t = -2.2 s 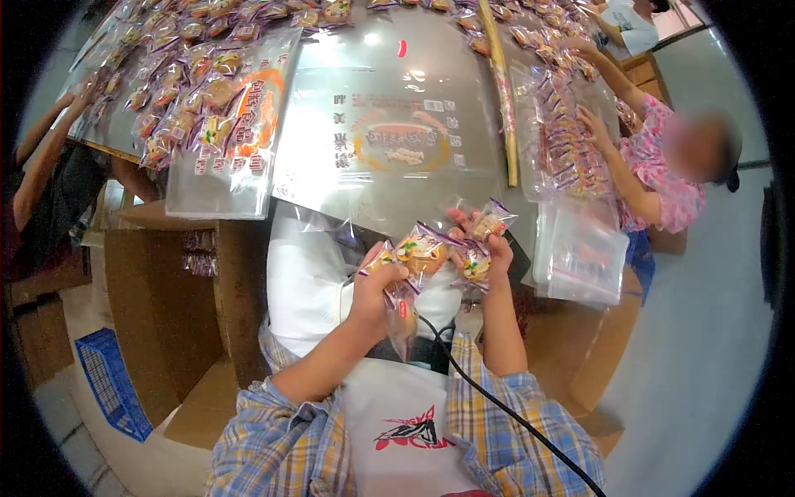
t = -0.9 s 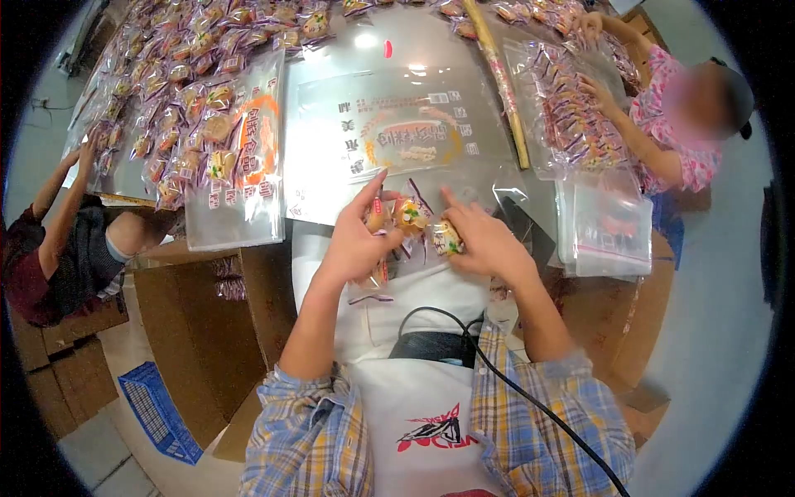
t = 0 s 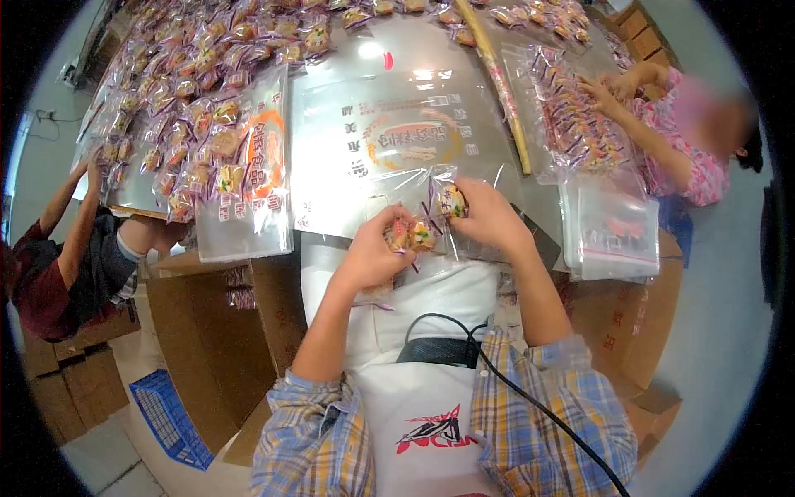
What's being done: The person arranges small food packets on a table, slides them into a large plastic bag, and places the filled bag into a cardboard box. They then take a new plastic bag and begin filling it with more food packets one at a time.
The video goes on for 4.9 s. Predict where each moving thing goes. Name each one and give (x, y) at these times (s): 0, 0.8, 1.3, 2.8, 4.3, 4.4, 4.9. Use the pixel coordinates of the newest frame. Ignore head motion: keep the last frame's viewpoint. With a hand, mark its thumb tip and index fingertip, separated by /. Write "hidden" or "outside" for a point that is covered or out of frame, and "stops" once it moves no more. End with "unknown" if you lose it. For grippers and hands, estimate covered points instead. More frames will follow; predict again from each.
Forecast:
purple-edged wrapped cake packet: (396, 231) (354, 179) (356, 174) (369, 164) (332, 143) (336, 148) (360, 167)
purple-edged wrapped cake packet: (421, 235) (389, 163) (407, 173) (397, 129) (404, 124) (403, 120) (392, 131)
purple-edged wrapped cake packet: (376, 288) (369, 220) (382, 219) hidden (409, 176) stops
purple-edged wrapped cake packet: (450, 200) (450, 196) (439, 174) hidden hidden hidden (442, 147)
purple-edged wrapped cake packet: hidden (495, 235) hidden (480, 188) stops
left hand: (413, 252)/(407, 223) (362, 167)/(368, 165) (368, 174)/(351, 152) (372, 178)/(344, 155) (344, 157)/(318, 134) (343, 157)/(319, 141) (359, 178)/(331, 163)
right hand: (449, 218)/(447, 180) (454, 220)/(443, 173) (444, 190)/(444, 151) (391, 163)/(394, 130) (400, 173)/(400, 143) (401, 169)/(401, 143) (395, 177)/(393, 150)

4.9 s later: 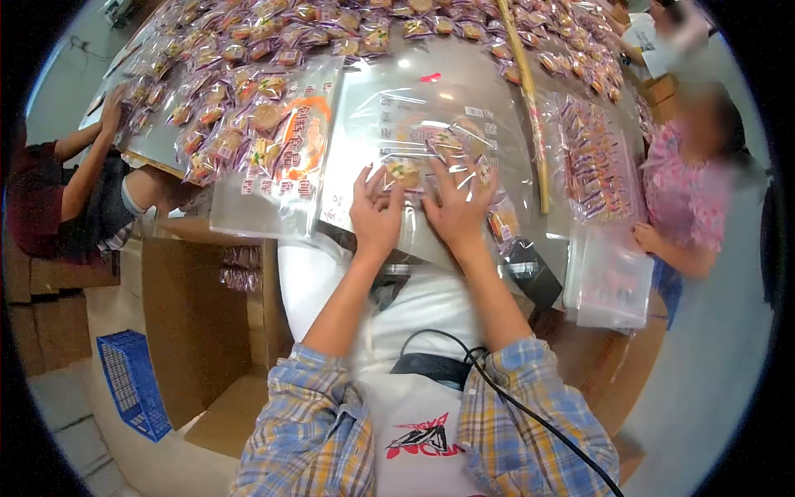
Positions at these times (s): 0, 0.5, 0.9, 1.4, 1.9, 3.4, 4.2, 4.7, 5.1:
large clear printed plastic bag: (429, 168) (429, 168) (429, 168) (445, 170) (447, 171) (425, 164) (435, 153) stops
purple-edged wrapped cake packet: (400, 174) (399, 171) (420, 168) (396, 196) (400, 160) (362, 127) (372, 99) stops
left hand: (398, 184)/(372, 163) (389, 189)/(372, 163) (411, 207)/(398, 179) (382, 222)/(389, 196) (384, 231)/(400, 206) (356, 171)/(314, 147) (365, 130)/(344, 116) (393, 124)/(369, 95) (377, 118)/(358, 93)
right hand: (430, 192)/(435, 166) (397, 199)/(421, 166) (419, 192)/(434, 169) (401, 218)/(393, 184) (385, 148)/(394, 135) (355, 141)/(373, 105) (370, 116)/(386, 85) (377, 116)/(385, 83) (377, 116)/(377, 89)

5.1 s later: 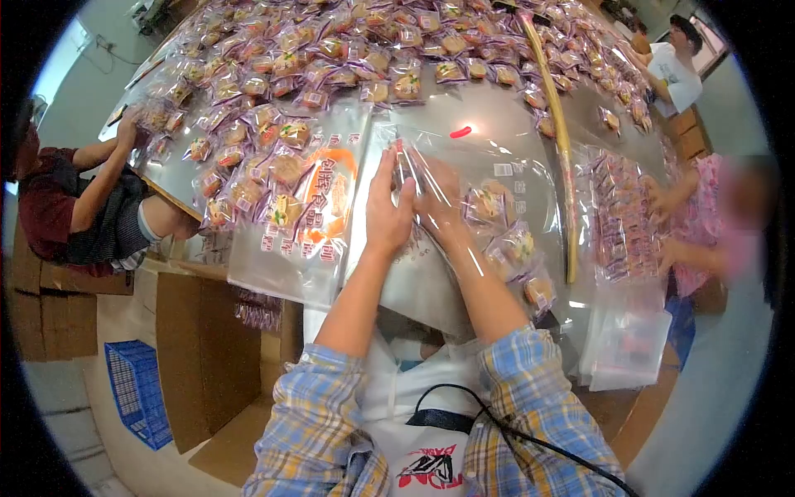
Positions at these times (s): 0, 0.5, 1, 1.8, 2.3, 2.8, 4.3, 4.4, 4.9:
purple-edged wrapped cake packet: (486, 205) (486, 205) (486, 205) (486, 205) (481, 205) (477, 205) (427, 151) (426, 152) (428, 172)
left hand: (406, 183)/(387, 152) (412, 180)/(384, 155) (396, 177)/(375, 149) (411, 177)/(385, 148) (417, 176)/(406, 152) (414, 177)/(405, 153) (415, 184)/(391, 151) stops
right hand: (406, 178)/(407, 149) (411, 171)/(423, 151) (412, 180)/(422, 165) (406, 182)/(402, 146) (451, 213)/(461, 180) (467, 205)/(489, 167) (431, 167)/(443, 145) (427, 172)/(439, 147) (423, 178)/(436, 159)

